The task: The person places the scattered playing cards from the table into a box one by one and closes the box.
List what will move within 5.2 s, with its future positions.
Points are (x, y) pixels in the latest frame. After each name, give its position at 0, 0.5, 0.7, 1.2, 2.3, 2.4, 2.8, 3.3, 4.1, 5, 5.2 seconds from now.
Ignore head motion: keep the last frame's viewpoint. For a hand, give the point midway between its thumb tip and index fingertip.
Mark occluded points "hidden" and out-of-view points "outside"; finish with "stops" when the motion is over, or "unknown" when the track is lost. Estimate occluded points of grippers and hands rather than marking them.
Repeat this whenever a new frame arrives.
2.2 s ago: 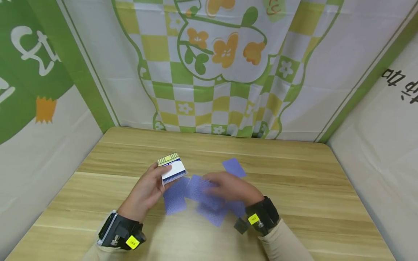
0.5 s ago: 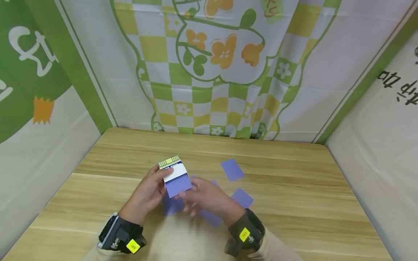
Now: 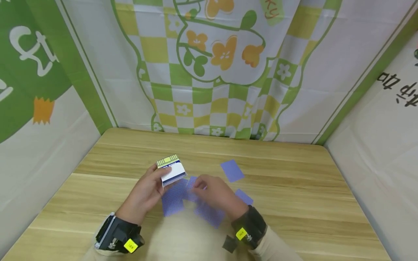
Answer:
blue-backed playing card: hidden (208, 194) (207, 193) (206, 194) (206, 194) (206, 194) (206, 195) (205, 194) (194, 194) (184, 191) (181, 189)
right hand: (188, 188) (202, 183) (200, 188) (199, 191) (198, 191) (198, 191) (199, 193) (199, 195) (186, 195) (175, 192) (175, 191)

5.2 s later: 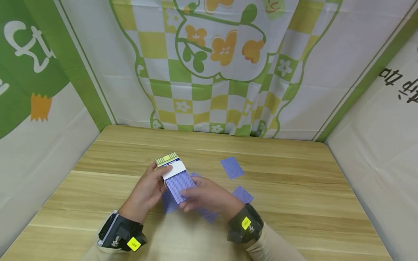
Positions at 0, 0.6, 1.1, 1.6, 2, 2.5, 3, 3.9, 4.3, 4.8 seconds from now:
right hand: (174, 189) (176, 195) (184, 188) (187, 188) (185, 189) (184, 188) (187, 188) (186, 185) (191, 182) (192, 183)

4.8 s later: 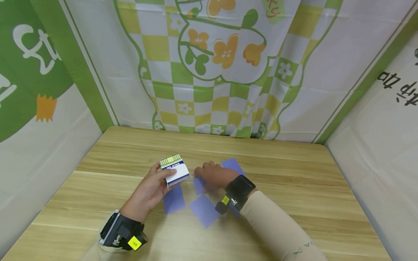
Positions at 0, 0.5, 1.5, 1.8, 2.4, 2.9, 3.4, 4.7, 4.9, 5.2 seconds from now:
blue-backed playing card: (201, 186) (202, 184) (203, 184) (204, 183) (204, 182) (204, 181) (204, 181) (203, 180) (203, 179) (214, 173)
right hand: (193, 184) (196, 182) (196, 181) (197, 182) (198, 180) (198, 180) (198, 179) (199, 181) (196, 177) (183, 179)

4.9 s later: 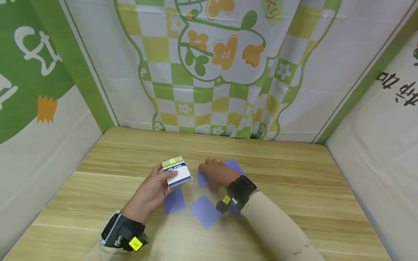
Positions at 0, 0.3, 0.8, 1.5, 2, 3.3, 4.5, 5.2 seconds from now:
white and blue card box: (176, 172) (171, 167) (168, 165) (170, 167) (171, 168) (173, 169) stops
blue-backed playing card: (174, 196) (174, 196) (170, 192) (180, 192) (184, 192) (192, 198) (181, 185) hidden
blue-backed playing card: (174, 204) (174, 204) (174, 204) (181, 207) (185, 206) stops
left hand: (166, 166) (161, 162) (158, 160) (160, 162) (162, 162) (163, 164) stops
right hand: (196, 178) (183, 180) (169, 177) (178, 186) (183, 190) (189, 197) (175, 191) (218, 171)

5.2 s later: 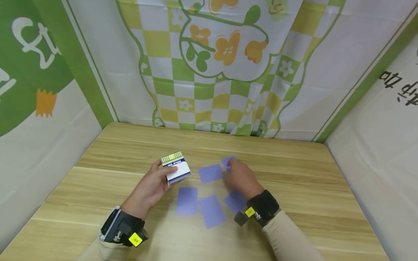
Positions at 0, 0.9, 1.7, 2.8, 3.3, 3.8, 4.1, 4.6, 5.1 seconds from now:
blue-backed playing card: (229, 164) (229, 164) (228, 165) (219, 165) (200, 187) (188, 190) (186, 188) (185, 183) (184, 182)
right hand: (218, 169) (227, 163) (226, 164) (215, 164) (194, 186) (183, 190) (181, 185) (180, 175) (183, 173)

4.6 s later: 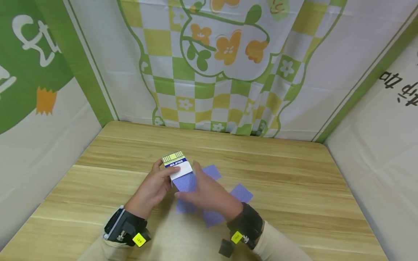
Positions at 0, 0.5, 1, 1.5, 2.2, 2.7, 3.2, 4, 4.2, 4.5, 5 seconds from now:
blue-backed playing card: (211, 173) (211, 173) (211, 173) (206, 176) (203, 176) (204, 178) (205, 177) (206, 180) (205, 180) (201, 189) (188, 193)
right hand: (180, 174) (183, 172) (193, 165) (202, 173) (197, 173) (199, 175) (202, 175) (200, 177) (198, 177) (198, 192) (185, 194)

